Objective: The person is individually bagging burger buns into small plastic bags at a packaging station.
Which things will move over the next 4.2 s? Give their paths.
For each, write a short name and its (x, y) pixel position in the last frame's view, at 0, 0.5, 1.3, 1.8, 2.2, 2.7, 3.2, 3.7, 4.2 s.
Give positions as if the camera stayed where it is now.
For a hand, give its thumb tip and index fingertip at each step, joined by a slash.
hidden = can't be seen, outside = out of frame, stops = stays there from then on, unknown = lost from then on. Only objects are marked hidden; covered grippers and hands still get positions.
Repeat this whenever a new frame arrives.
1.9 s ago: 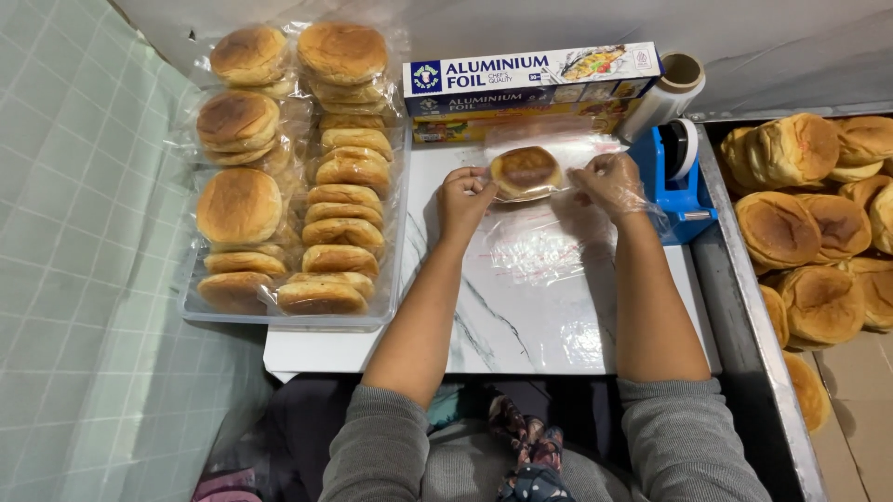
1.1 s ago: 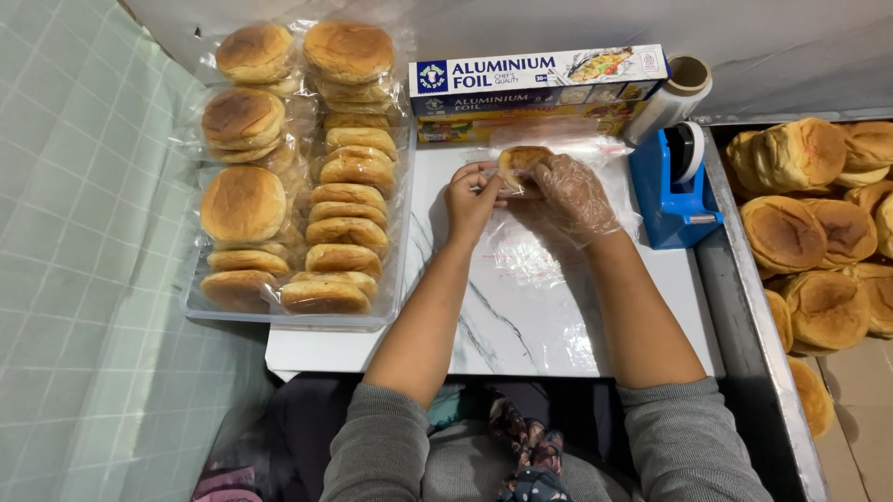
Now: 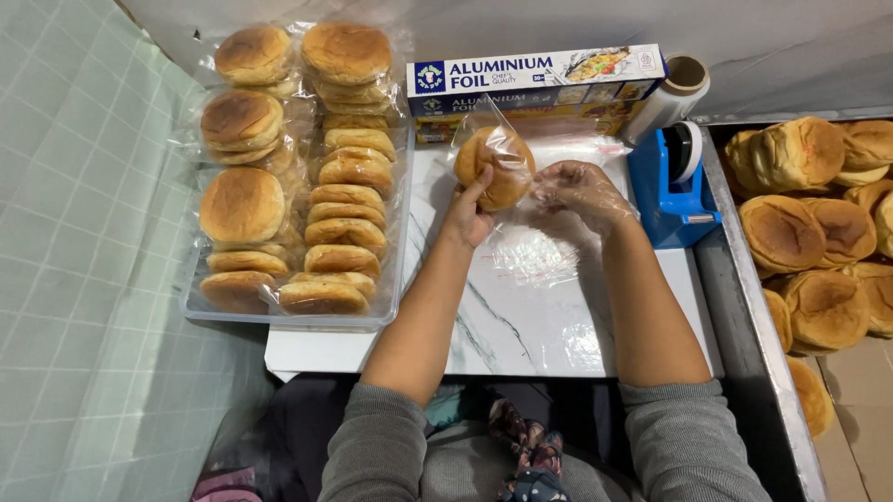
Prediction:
burger bun in clear plastic bag: (494, 167) (478, 169) (294, 186) (214, 192) (221, 193) (220, 198) (233, 191) (246, 193) (238, 195)
left hand: (493, 165)/(490, 160) (472, 159)/(473, 155) (282, 193)/(288, 215) (206, 194)/(138, 221) (229, 198)/(152, 226) (207, 202)/(165, 199) (228, 199)/(197, 159) (250, 201)/(239, 169) (304, 215)/(247, 173)
right hand: (539, 190)/(544, 179) (558, 173)/(562, 169) (555, 179)/(563, 179) (551, 180)/(562, 178) (551, 181)/(562, 177) (553, 182)/(562, 178) (554, 183)/(562, 178) (554, 183)/(562, 177) (576, 160)/(577, 157)

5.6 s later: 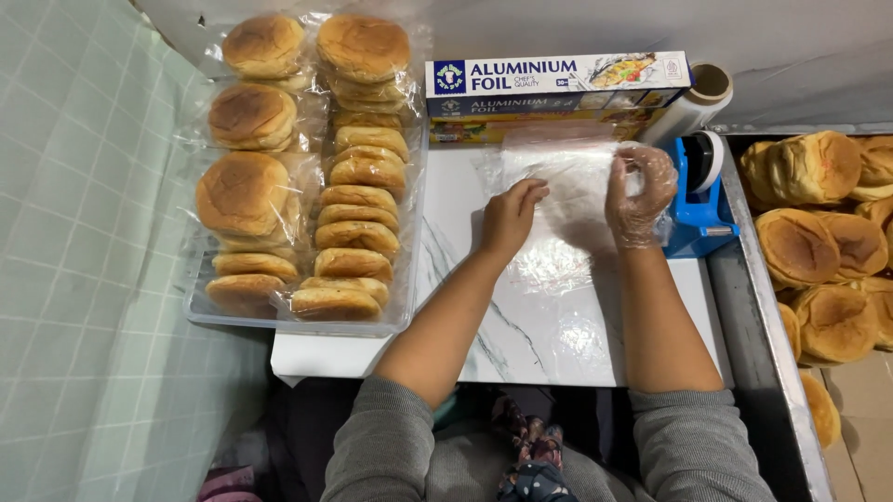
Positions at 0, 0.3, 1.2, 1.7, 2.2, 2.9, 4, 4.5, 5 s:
empty clear plastic bag: (569, 188) (564, 191) (567, 194) (562, 188) (548, 158) (579, 168) (576, 191) stops
left hand: (543, 191)/(546, 184) (542, 195)/(545, 182) (532, 199)/(536, 188) (553, 196)/(565, 172) (574, 215)/(595, 190) (591, 241)/(616, 220) (492, 164)/(517, 142) (501, 172)/(517, 136) (556, 203)/(545, 159)
right hand: (617, 153)/(616, 156) (565, 180)/(567, 153) (555, 200)/(544, 197) (551, 187)/(539, 166) (586, 173)/(568, 133) (605, 165)/(586, 119) (577, 181)/(540, 160) (589, 173)/(555, 142) (573, 182)/(552, 146)

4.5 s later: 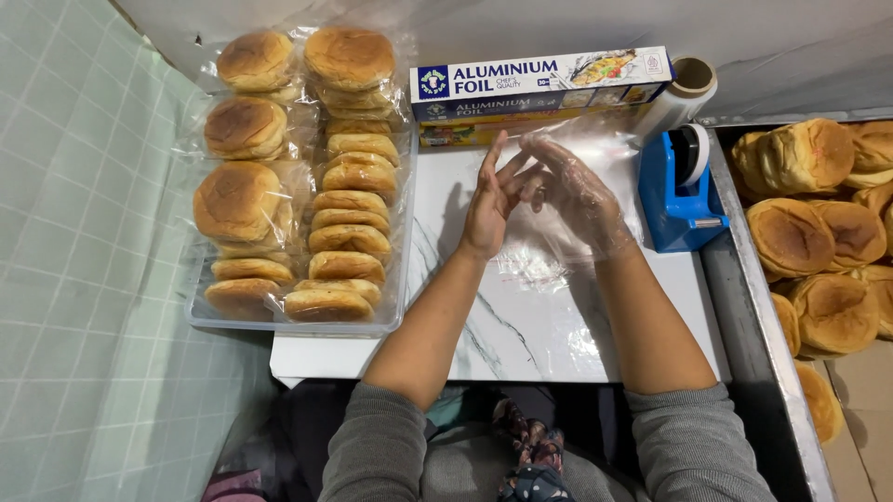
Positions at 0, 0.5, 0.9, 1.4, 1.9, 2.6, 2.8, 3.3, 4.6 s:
empty clear plastic bag: (565, 184) (561, 187) (561, 184) (560, 187) (562, 188) (555, 194) (555, 194) (555, 206) (551, 199)
left hand: (485, 173)/(502, 137) (540, 201)/(528, 158) (478, 174)/(497, 134) (494, 176)/(491, 138) (529, 194)/(513, 144) (482, 163)/(497, 141) (474, 164)/(504, 140) (550, 193)/(531, 155) (481, 161)/(503, 148)
right hand: (569, 170)/(536, 141) (554, 179)/(534, 144) (548, 186)/(530, 149) (535, 194)/(531, 141) (536, 193)/(542, 132) (525, 205)/(518, 150) (526, 207)/(517, 154) (516, 214)/(507, 155) (525, 219)/(509, 162)

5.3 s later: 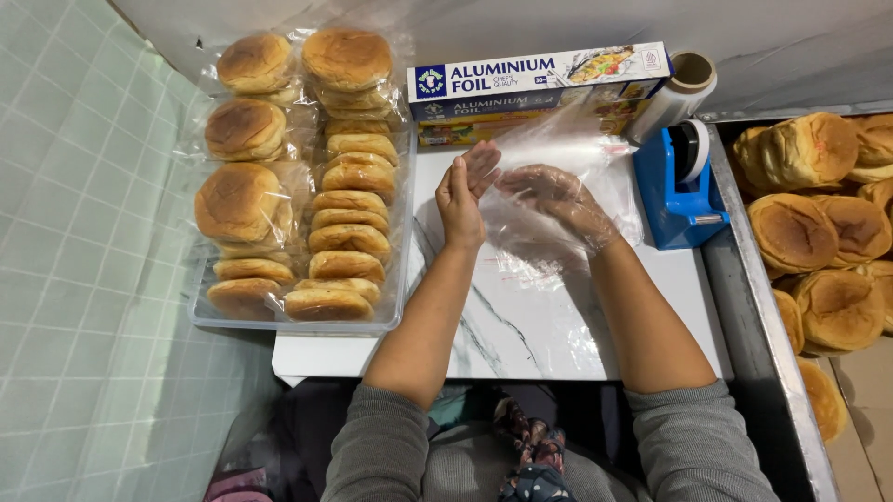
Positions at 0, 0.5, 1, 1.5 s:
left hand: (457, 158)/(481, 143) (454, 158)/(478, 144) (467, 162)/(488, 142) (478, 165)/(496, 151)
right hand: (529, 205)/(509, 177) (541, 204)/(516, 182) (532, 202)/(514, 172) (562, 179)/(528, 140)

